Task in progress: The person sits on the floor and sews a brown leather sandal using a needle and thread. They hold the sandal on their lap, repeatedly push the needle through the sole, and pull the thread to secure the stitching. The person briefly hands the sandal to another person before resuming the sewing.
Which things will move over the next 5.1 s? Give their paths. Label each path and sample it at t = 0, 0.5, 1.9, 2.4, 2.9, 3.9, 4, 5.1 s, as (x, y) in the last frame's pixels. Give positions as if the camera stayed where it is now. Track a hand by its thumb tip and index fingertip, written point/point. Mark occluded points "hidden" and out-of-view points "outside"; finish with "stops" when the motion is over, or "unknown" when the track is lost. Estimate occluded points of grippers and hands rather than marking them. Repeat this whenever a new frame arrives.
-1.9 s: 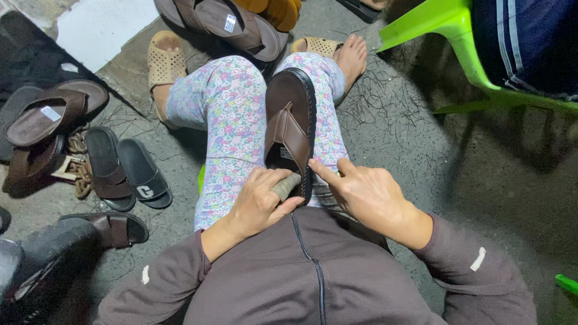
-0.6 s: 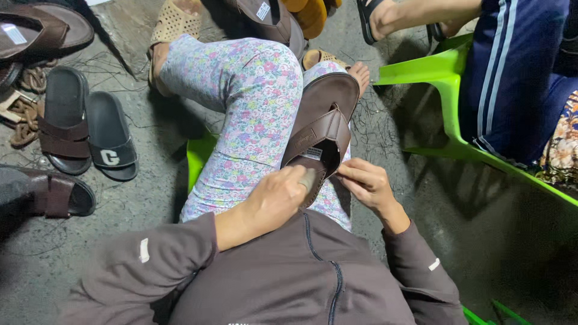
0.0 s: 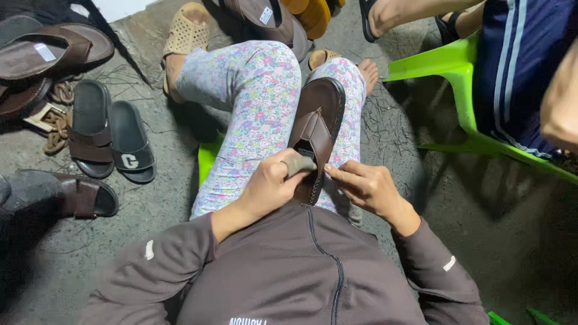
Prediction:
wooden-handled sewing awl: (331, 175) (326, 174) (338, 180) (356, 178) (376, 176) (346, 160) (350, 166) (362, 173)
black sewing thread: hidden hidden (303, 161) (326, 163) (351, 165) (336, 164) (326, 167) (335, 173)
left hand: (311, 170)/(308, 170) (310, 173)/(303, 170) (276, 168)/(275, 153) (279, 184)/(270, 183) (280, 189)/(282, 190) (347, 68)/(350, 56) (331, 153)/(344, 125) (354, 156)/(348, 129)
right hand: (342, 179)/(330, 171) (340, 179)/(323, 169) (338, 185)/(334, 180) (442, 213)/(441, 205) (368, 176)/(374, 164) (324, 169)/(330, 170) (326, 173)/(331, 169) (341, 170)/(344, 170)

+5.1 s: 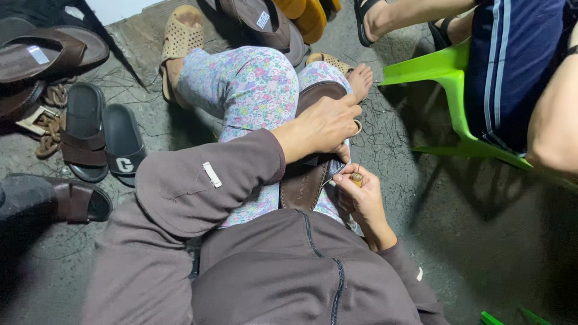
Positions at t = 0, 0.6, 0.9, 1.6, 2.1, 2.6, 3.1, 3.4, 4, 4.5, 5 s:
brown leather thong sandal with black sole: (312, 152) (318, 146) (312, 151) (310, 145) (311, 140) stops
wooden-handled sewing awl: (356, 178) (350, 181) (343, 176) (340, 172) hidden hidden hidden hidden hidden (337, 169) hidden
black sewing thread: (330, 179) hidden hidden hidden (256, 162) (256, 162) (256, 162) (256, 162) (256, 162) (249, 160) (255, 145)
left hand: (348, 161)/(342, 135) (309, 159)/(315, 136) (213, 133)/(201, 126) (319, 178)/(293, 178) (308, 171)/(285, 176) (309, 171)/(285, 175) (313, 187)/(305, 178) (312, 198)/(317, 182) (303, 200)/(315, 186) (298, 184)/(305, 182) (300, 161)/(298, 156)
right hand: (336, 175)/(338, 175) (326, 180)/(329, 180) (320, 178)/(326, 181) (338, 175)/(337, 166) (338, 187)/(327, 168) (335, 183)/(324, 168) (342, 181)/(326, 167) (345, 184)/(326, 167) (335, 179)/(319, 163) (339, 177)/(325, 169) (339, 176)/(324, 167)

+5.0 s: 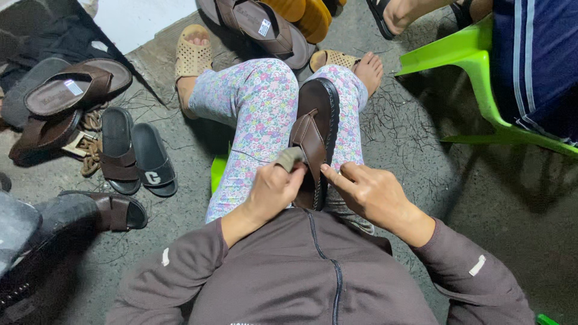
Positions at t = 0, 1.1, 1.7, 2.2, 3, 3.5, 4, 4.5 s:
wooden-handled sewing awl: hidden (365, 188) (345, 185) (345, 184) (360, 182) (350, 162) (351, 163) (342, 181)
black sewing thread: (250, 156) (353, 174) (332, 173) (358, 167) (336, 173) (321, 166) (327, 173) (256, 153)
left hand: (301, 167)/(299, 161) (296, 164)/(296, 157) (262, 162)/(258, 160) (276, 174)/(267, 160) (260, 132)/(268, 149) (318, 37)/(309, 69) (299, 27)/(290, 50) (299, 173)/(297, 167)
right hand: (342, 179)/(326, 172) (378, 197)/(358, 178) (348, 189)/(338, 179) (346, 189)/(338, 179) (347, 191)/(354, 169) (329, 179)/(334, 177) (331, 173)/(331, 171) (345, 184)/(331, 169)

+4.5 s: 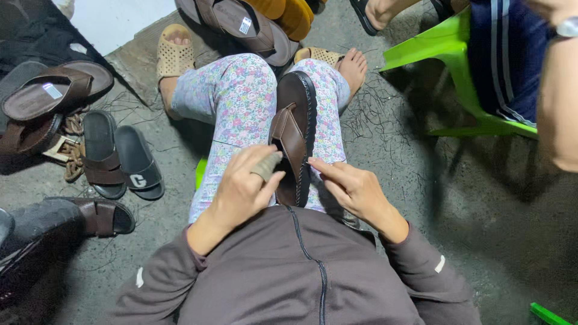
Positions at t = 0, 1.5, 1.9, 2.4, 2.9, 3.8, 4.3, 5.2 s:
brown leather thong sandal with black sole: (293, 138) (292, 135) (297, 137) (302, 141) (301, 141) (303, 139) (302, 138) (306, 145)
wooden-handled sewing awl: (323, 175) (324, 163) (321, 171) (340, 167) (338, 168) (334, 169) (378, 176) (361, 170)
black sewing thread: (230, 144) (230, 144) (219, 164) (213, 169) (283, 180) (222, 149) (311, 165) (309, 169)
left hand: (278, 168)/(275, 162) (292, 191)/(292, 181) (296, 193)/(291, 192) (282, 188)/(271, 195) (299, 177)/(303, 176) (288, 168)/(284, 171) (310, 167)/(290, 161) (339, 153)/(327, 129)
right hand: (327, 179)/(311, 164) (323, 167)/(306, 162) (324, 169)/(297, 167) (327, 171)/(324, 164) (327, 170)/(325, 165) (328, 172)/(318, 169) (388, 189)/(366, 169) (344, 165)/(346, 151)

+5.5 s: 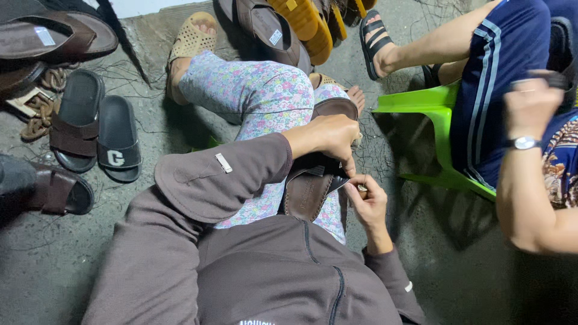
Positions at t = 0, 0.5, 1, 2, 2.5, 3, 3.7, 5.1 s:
wooden-handled sewing awl: (361, 189) (371, 207) (374, 203) (354, 201) (355, 204) (495, 261) (352, 187) (342, 193)
black sewing thread: (336, 185) (339, 186) (339, 186) (339, 185) (339, 187) (383, 192) (342, 185) (350, 175)
left hand: (352, 175)/(344, 150) (353, 178)/(344, 152) (347, 180)/(338, 157) (260, 161)/(257, 159) (245, 169)/(225, 173) (251, 161)/(255, 179) (352, 66)/(339, 95) (315, 186)/(300, 188)
right hand: (346, 184)/(347, 182) (355, 198)/(350, 195) (358, 195)/(358, 181) (351, 201)/(345, 194) (348, 201)/(341, 194) (514, 261)/(522, 268) (333, 189)/(336, 190) (342, 195)/(335, 176)

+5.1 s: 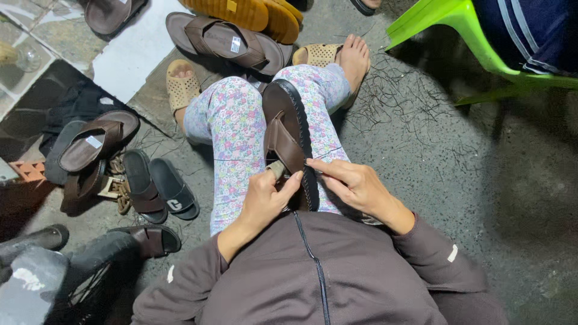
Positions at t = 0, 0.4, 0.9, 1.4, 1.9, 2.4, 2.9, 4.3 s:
wooden-handled sewing awl: (322, 174) (321, 177) (328, 168) (319, 165) (318, 168) (336, 164) (326, 172) (312, 173)
black sewing thread: (327, 153) (327, 153) (327, 153) (327, 153) (239, 163) (248, 164) (241, 176) (225, 194)
left hand: (298, 176)/(286, 183) (292, 173)/(286, 186) (299, 180)/(294, 187) (300, 187)/(287, 205) (308, 199)/(299, 202) (311, 202)/(307, 204) (285, 186)/(282, 192) (265, 192)/(268, 194)
right hand: (324, 176)/(307, 161) (326, 177)/(306, 161) (335, 173)/(310, 161) (324, 171)/(305, 164) (317, 169)/(307, 162) (326, 165)/(318, 160) (324, 174)/(313, 166) (320, 177)/(304, 175)

